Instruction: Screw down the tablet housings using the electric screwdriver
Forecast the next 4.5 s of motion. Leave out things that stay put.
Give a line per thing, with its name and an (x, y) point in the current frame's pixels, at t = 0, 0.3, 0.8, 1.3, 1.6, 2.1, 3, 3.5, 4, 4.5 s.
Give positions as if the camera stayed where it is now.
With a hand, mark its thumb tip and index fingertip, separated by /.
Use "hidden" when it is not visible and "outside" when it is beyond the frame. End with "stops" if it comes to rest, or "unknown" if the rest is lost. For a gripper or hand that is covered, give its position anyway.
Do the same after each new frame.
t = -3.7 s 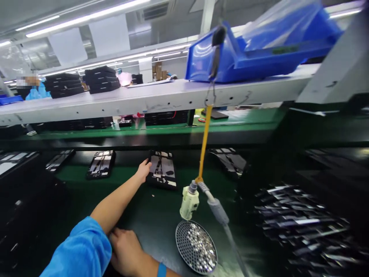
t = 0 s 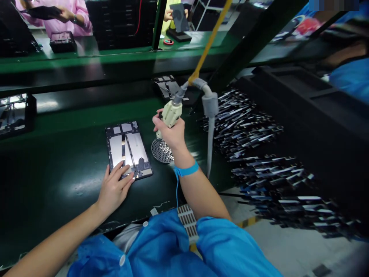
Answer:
cream electric screwdriver: (171, 115) (189, 132) (175, 111) (175, 111) (175, 111) (174, 116) (167, 115) stops
open tablet housing: (129, 150) (127, 141) stops
left hand: (130, 178)/(134, 174) (130, 165)/(134, 161) stops
right hand: (154, 117)/(157, 112) (167, 131)/(172, 124) (169, 132)/(170, 134) (174, 140)/(176, 146) (173, 138)/(172, 142) (158, 119)/(162, 110) (162, 154)/(162, 141) (168, 154)/(167, 140) (167, 158)/(167, 142) (164, 153)/(166, 140)

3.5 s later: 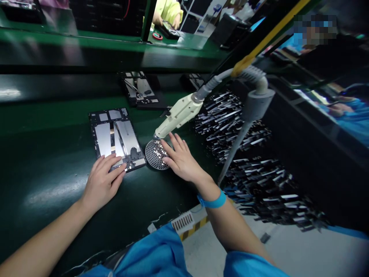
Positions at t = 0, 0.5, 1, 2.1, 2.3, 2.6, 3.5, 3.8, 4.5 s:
cream electric screwdriver: (180, 115) (180, 115) (180, 115) (174, 112) (176, 117) (174, 115) (172, 116) (174, 108) (181, 117)
right hand: (162, 158)/(160, 142) (161, 162)/(160, 144) (158, 157)/(159, 141) (160, 126)/(167, 100) (185, 142)/(173, 112) (160, 128)/(162, 101) (163, 152)/(167, 132) (156, 113)/(159, 96) (164, 143)/(168, 120)

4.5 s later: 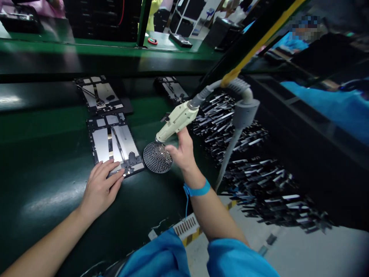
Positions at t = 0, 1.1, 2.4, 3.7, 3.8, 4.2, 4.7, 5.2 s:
cream electric screwdriver: (179, 121) (179, 121) (179, 121) (184, 123) (185, 124) (181, 124) (181, 124) (169, 148)
right hand: (162, 147)/(166, 124) (156, 159)/(159, 144) (167, 153)/(159, 123) (166, 122)/(171, 117) (169, 122)/(173, 118) (165, 123)/(171, 119) (165, 123)/(171, 119) (147, 150)/(152, 138)

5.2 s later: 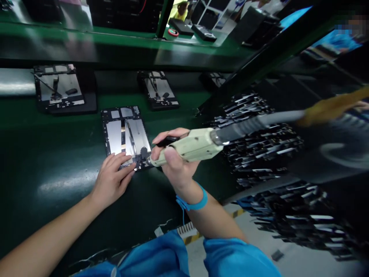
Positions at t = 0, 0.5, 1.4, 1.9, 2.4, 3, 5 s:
cream electric screwdriver: (190, 146) (173, 152) (204, 122) (203, 122) (201, 136) (163, 156) (180, 142)
open tablet housing: (126, 138) (122, 137) (140, 137) (139, 138) (128, 140) (118, 139) (41, 79)
right hand: (168, 146)/(173, 134) (146, 158)/(152, 144) (185, 118)/(192, 115) (184, 119)/(190, 116) (177, 134)/(181, 125) (135, 161)/(138, 148) (159, 140)/(162, 134)

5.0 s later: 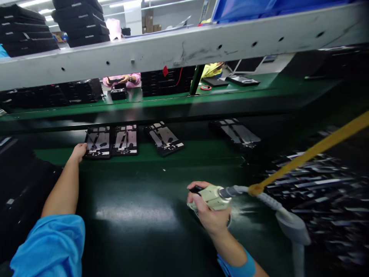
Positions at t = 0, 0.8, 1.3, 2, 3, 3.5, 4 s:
cream electric screwdriver: (212, 198) (223, 191) (213, 191) (214, 192) (230, 187) (232, 181) (231, 181)
open tablet housing: hidden (150, 206) (176, 241) (179, 245) (169, 202) (167, 199) (167, 198)
right hand: (191, 192)/(194, 186) (204, 186)/(205, 182) (197, 188)/(199, 183) (197, 190)/(199, 186) (209, 181)/(214, 178) (213, 175)/(219, 172) (211, 174)/(219, 172)

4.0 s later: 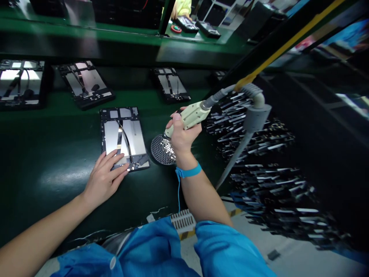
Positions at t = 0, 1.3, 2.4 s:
cream electric screwdriver: (191, 116) (172, 146) (201, 125)
left hand: (123, 171)/(128, 166) (125, 167)/(130, 162) (129, 169)/(129, 157)
right hand: (174, 113)/(181, 111) (150, 146)/(153, 135) (177, 122)/(181, 117)

